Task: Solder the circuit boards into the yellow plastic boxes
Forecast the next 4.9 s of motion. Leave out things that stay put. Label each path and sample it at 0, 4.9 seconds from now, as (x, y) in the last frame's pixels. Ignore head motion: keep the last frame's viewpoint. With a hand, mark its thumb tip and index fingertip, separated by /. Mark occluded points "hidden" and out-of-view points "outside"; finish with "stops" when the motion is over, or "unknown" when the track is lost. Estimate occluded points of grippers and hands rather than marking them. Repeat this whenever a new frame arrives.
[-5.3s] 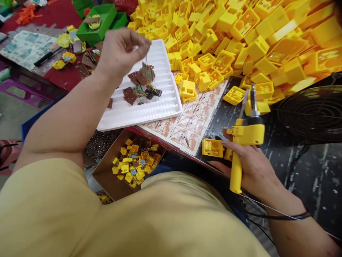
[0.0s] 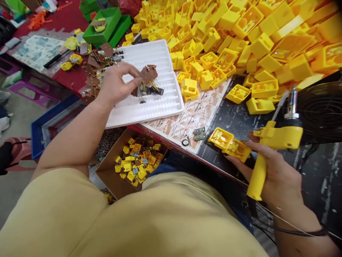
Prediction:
yellow soldering gun: (278, 137) (328, 205)
yellow plastic box half: (238, 150) (246, 148)
left hand: (147, 81)/(140, 82) (231, 138)/(226, 143)
right hand: (227, 158)/(247, 140) (325, 229)/outside

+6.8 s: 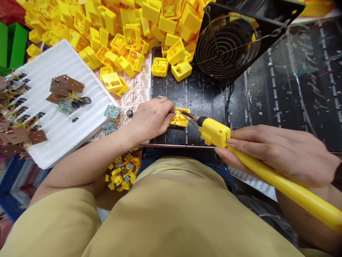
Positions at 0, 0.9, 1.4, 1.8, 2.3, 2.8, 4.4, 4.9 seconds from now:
yellow soldering gun: (215, 133) (214, 132) (223, 103) (200, 90) (201, 102) (207, 55) (177, 81) (199, 93)
yellow plastic box half: (180, 118) (180, 118) (180, 118) (180, 118) (183, 126) (182, 136) stops
yellow plastic box half: (112, 81) (112, 81) (112, 81) (112, 81) (127, 84) (149, 94) (164, 109) (174, 109)
yellow plastic box half: hidden hidden hidden hidden hidden (190, 89) hidden (194, 112)
left hand: (170, 112)/(168, 114) (170, 112)/(168, 114) (171, 113)/(171, 114) (165, 106)/(163, 89) (140, 96)/(134, 86) (151, 98)/(158, 84) (153, 105)/(156, 106) (163, 108)/(164, 109)
right hand: (220, 149)/(229, 148) (219, 148)/(226, 148) (203, 132)/(200, 121) (181, 132)/(182, 114) (183, 137)/(182, 123) (186, 107)/(187, 87) (168, 113)/(165, 102) unknown

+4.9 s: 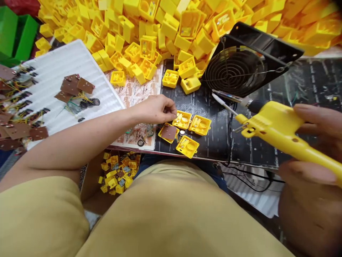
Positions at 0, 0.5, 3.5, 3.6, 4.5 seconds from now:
yellow soldering gun: (210, 111) (239, 131) hidden hidden (214, 140)

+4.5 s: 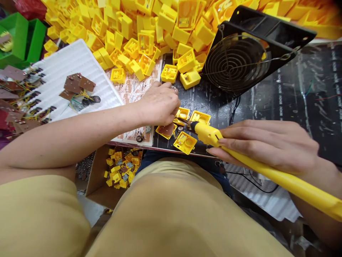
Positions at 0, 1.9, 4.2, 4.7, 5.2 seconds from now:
yellow soldering gun: (209, 135) (249, 113) hidden (206, 137) (209, 136)
left hand: (171, 114)/(168, 116) (139, 117)/(140, 112) (171, 110)/(169, 113) stops
right hand: (211, 148)/(222, 149) (227, 140)/(221, 127) unknown

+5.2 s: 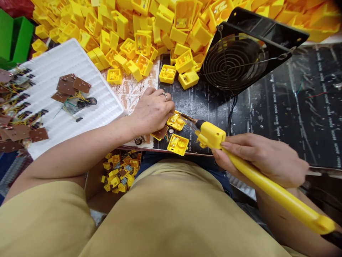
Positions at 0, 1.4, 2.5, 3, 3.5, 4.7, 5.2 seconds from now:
yellow soldering gun: (212, 136) (236, 133) (200, 144) hidden hidden (281, 134) (287, 132)
yellow plastic box half: (160, 133) (160, 133) (160, 133) (160, 133) (160, 133) (132, 160) hidden
yellow plastic box half: (178, 144) (178, 144) (178, 144) (178, 144) (178, 144) (135, 173) hidden
yellow plastic box half: hidden (165, 113) hidden hidden hidden (126, 155) hidden
yellow plastic box half: (177, 121) (177, 121) (177, 121) (177, 121) (177, 121) (137, 151) hidden
left hand: (172, 109)/(167, 114) (169, 112)/(168, 116) (169, 116)/(166, 119) (171, 116)/(171, 120) (171, 116)/(167, 121) (137, 168)/(145, 161) (196, 70)/(196, 60)
right hand: (211, 149)/(216, 151) (238, 148)/(241, 140) (206, 159)/(213, 159) unknown

